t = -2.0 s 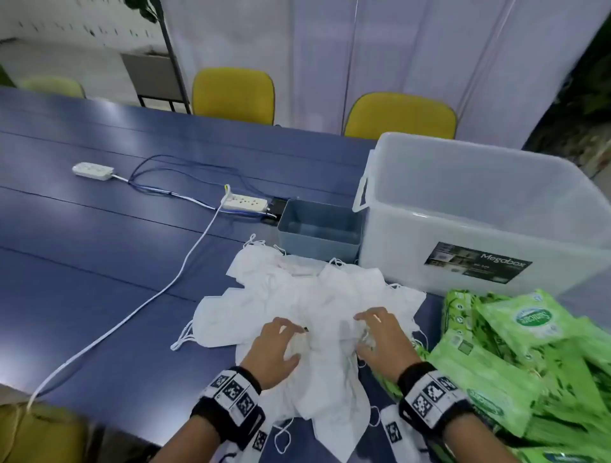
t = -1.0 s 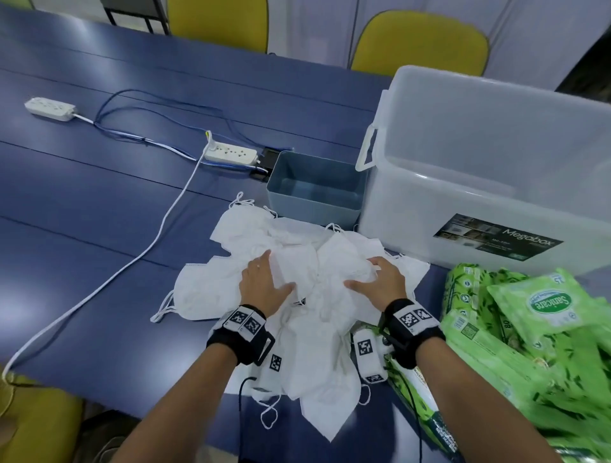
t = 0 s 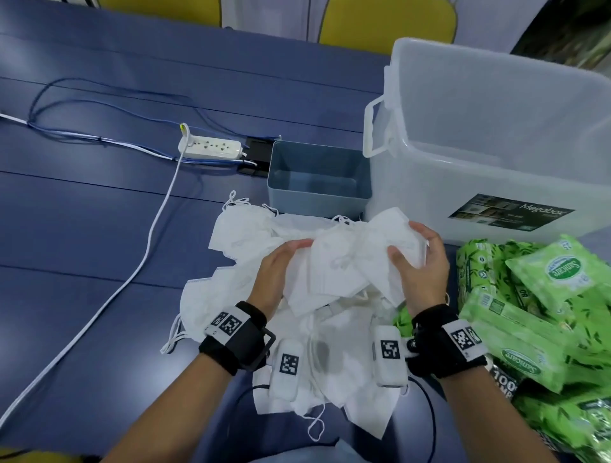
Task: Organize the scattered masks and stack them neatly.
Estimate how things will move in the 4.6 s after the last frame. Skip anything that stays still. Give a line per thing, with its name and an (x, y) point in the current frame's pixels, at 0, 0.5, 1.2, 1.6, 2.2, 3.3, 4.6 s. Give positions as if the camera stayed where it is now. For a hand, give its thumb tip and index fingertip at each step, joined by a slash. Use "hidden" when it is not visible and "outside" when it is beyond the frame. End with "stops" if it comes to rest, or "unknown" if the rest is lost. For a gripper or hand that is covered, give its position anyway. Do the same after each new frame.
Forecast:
stack of white masks: (320, 272) (311, 261) (297, 254) (303, 264) (312, 274) (330, 278) (321, 301)
white folded mask: (390, 250) (387, 250) (362, 295) (367, 262) (378, 260) hidden (366, 255)
left hand: (293, 245)/(313, 243) (305, 266)/(297, 228) (290, 245)/(262, 221) (305, 269)/(278, 223) (307, 254)/(290, 221) (312, 269)/(312, 267) (304, 264)/(324, 268)
right hand: (390, 247)/(411, 225) (405, 261)/(424, 249) (362, 294)/(377, 274) (379, 278)/(376, 271) (368, 281)/(384, 256) (404, 276)/(413, 260) (382, 268)/(391, 250)

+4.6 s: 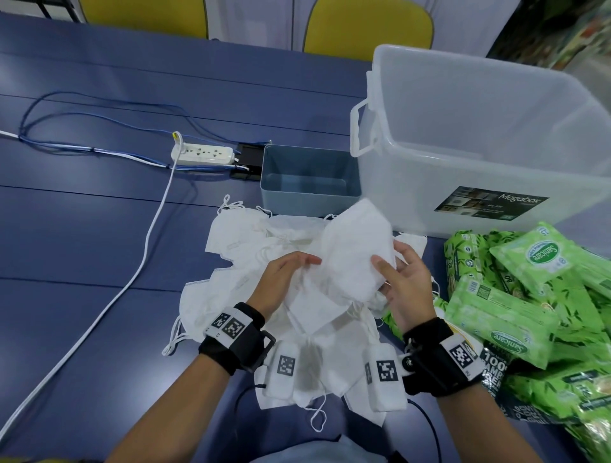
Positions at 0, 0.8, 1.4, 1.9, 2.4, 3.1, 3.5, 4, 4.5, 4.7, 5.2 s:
stack of white masks: (317, 294) (324, 305) (287, 282) (292, 283) (297, 276) (330, 280) (340, 292) (330, 302) (312, 291) (302, 286) (330, 268)
white folded mask: (367, 240) (367, 240) (367, 240) (373, 247) (426, 224) hidden hidden hidden hidden hidden hidden
white folded mask: (207, 304) (207, 304) (207, 304) (207, 304) (207, 304) (207, 304) (207, 304) (207, 304) (207, 304) (207, 304) (227, 296)
left hand: (299, 260)/(319, 262) (323, 290)/(323, 264) (279, 264)/(270, 248) (283, 265)/(274, 248) (283, 258)/(284, 239) (298, 242)/(315, 260) (321, 268)/(322, 265) (330, 290)/(323, 251) (306, 294)/(290, 258) (282, 279)/(265, 256) (246, 298)/(209, 269)
right hand: (373, 259)/(381, 241) (340, 290)/(352, 273) (333, 266)/(361, 226) (358, 278)/(365, 233) (397, 220)/(407, 208) (365, 264)/(369, 278) (354, 290)/(369, 260) (335, 283)/(352, 252) (313, 300)/(326, 265) (304, 287)/(315, 253) (331, 272)/(349, 247)

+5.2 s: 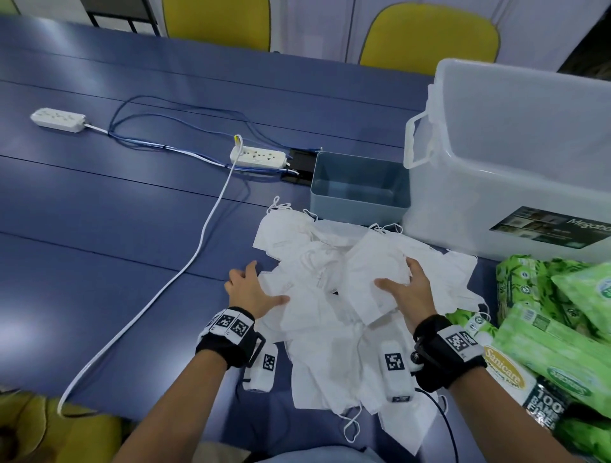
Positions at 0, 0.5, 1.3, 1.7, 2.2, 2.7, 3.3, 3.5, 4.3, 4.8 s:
stack of white masks: (372, 277) (376, 291) (388, 273) (394, 270) (379, 257) (380, 265) (391, 284) (390, 276) (386, 294) (379, 273)
white folded mask: (270, 291) (285, 264) (392, 257) hidden hidden hidden hidden hidden hidden hidden
left hand: (287, 295)/(255, 264) (277, 250)/(252, 220) (397, 276)/(379, 218) (371, 282)/(359, 217) (343, 237)/(340, 229) (369, 269)/(361, 229) (365, 283)/(371, 284) (362, 289)/(364, 284) (375, 253)/(368, 232) (339, 232)/(333, 236)
right hand: (374, 280)/(394, 258) (382, 294)/(377, 271) (399, 272)/(397, 283) (418, 261)/(409, 280) (423, 259)/(412, 270) (407, 262)/(408, 269) (422, 249)/(386, 267) (423, 258)/(409, 277) (401, 282)/(401, 290) (407, 284)/(407, 280)

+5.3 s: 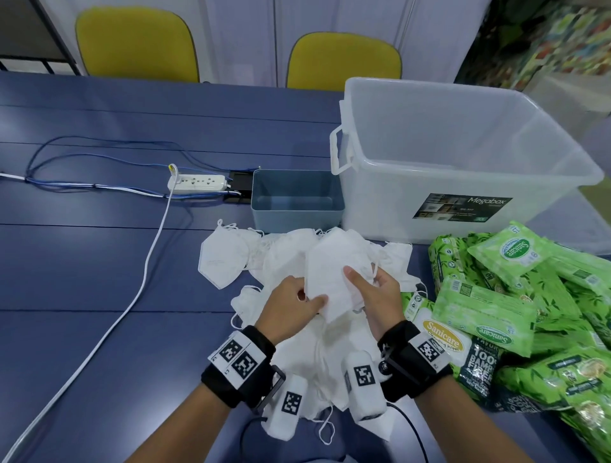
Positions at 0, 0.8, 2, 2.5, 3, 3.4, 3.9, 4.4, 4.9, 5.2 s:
stack of white masks: (337, 274) (353, 300) (338, 293) (331, 285) (330, 285) (332, 286) (330, 278) (342, 273) stops
white folded mask: (224, 256) (224, 256) (224, 256) (224, 256) (224, 256) (224, 256) (224, 256) (233, 244) (216, 243) (247, 213)
left hand: (324, 294)/(314, 299) (279, 255)/(272, 250) (355, 301)/(340, 288) (322, 268)/(306, 260) (322, 303)/(320, 257) (324, 296)/(327, 258) (285, 269)/(283, 251) (239, 264)/(208, 243) (218, 247)/(213, 242) (239, 224)/(241, 215)
right hand: (344, 267)/(347, 267) (367, 295)/(359, 289) (340, 267)/(329, 278) (344, 278)/(344, 255) (334, 312)/(339, 257) (332, 313)/(337, 259) (335, 281)/(343, 270) (345, 278)/(356, 271) (343, 279)/(370, 249) (344, 281)/(354, 245)

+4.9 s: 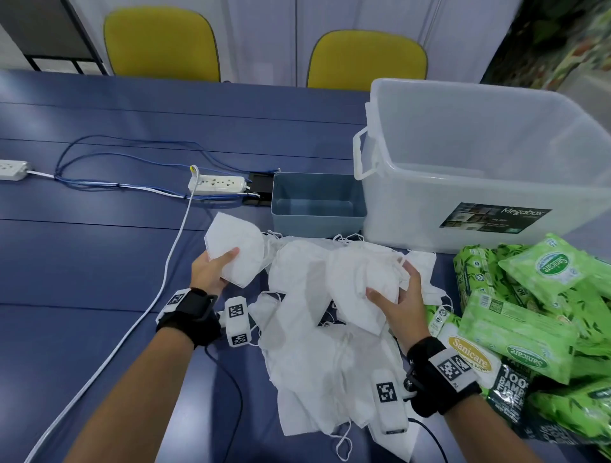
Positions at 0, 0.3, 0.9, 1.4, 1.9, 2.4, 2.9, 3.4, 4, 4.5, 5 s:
stack of white masks: (363, 284) (361, 285) (356, 273) (353, 289) (358, 280) (347, 285) (351, 295) (338, 318) (343, 288) (353, 288) (351, 270)
white folded mask: (237, 248) (271, 221) (352, 264) hidden hidden hidden hidden hidden hidden hidden hidden
left hand: (237, 251)/(232, 246) (262, 231)/(263, 221) (338, 285)/(333, 265) (328, 277)/(332, 285) (311, 259)/(310, 240) (321, 269)/(323, 268) (301, 277)/(332, 279) (320, 291)/(339, 272) (324, 270)/(320, 239) (338, 280)/(330, 266) (325, 258)/(294, 217)
right hand: (366, 290)/(394, 259) (367, 293)/(379, 256) (403, 259)/(378, 259) (397, 263)/(362, 274) (382, 275)/(375, 274) (369, 286)/(364, 283) (384, 279)/(368, 293) (359, 295)/(359, 319) (383, 280)/(376, 307) (374, 273)/(365, 280) (375, 285)/(398, 256)

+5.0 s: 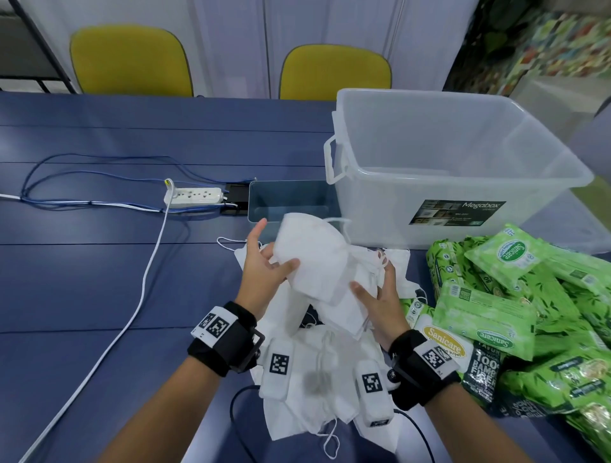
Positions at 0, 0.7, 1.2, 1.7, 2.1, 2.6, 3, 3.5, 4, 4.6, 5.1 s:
stack of white masks: (327, 269) (337, 288) (305, 274) (271, 273) (275, 271) (329, 295) (369, 314) (363, 303) (381, 308) (363, 308) (392, 291)
white folded mask: (382, 434) (382, 434) (382, 434) (366, 412) (383, 328) (435, 281) (433, 282) (451, 250) hidden hidden hidden
left hand: (300, 260)/(269, 222) (327, 286)/(298, 249) (300, 272)/(292, 259) (268, 272)/(264, 262) (273, 269)/(263, 257) (328, 285)/(333, 276) (372, 292)/(370, 281) (350, 289)/(366, 277) (369, 257)/(375, 282) (361, 322)/(346, 282) (312, 325)/(298, 307)
right hand: (351, 282)/(371, 253) (340, 295)/(347, 269) (340, 305)/(352, 277) (346, 387)/(364, 347) (394, 313)/(397, 306) (425, 266)/(435, 252) (407, 268)/(412, 254) (423, 254)/(416, 229) (386, 278)/(357, 281) (376, 280)/(386, 244) (397, 293)/(391, 271)

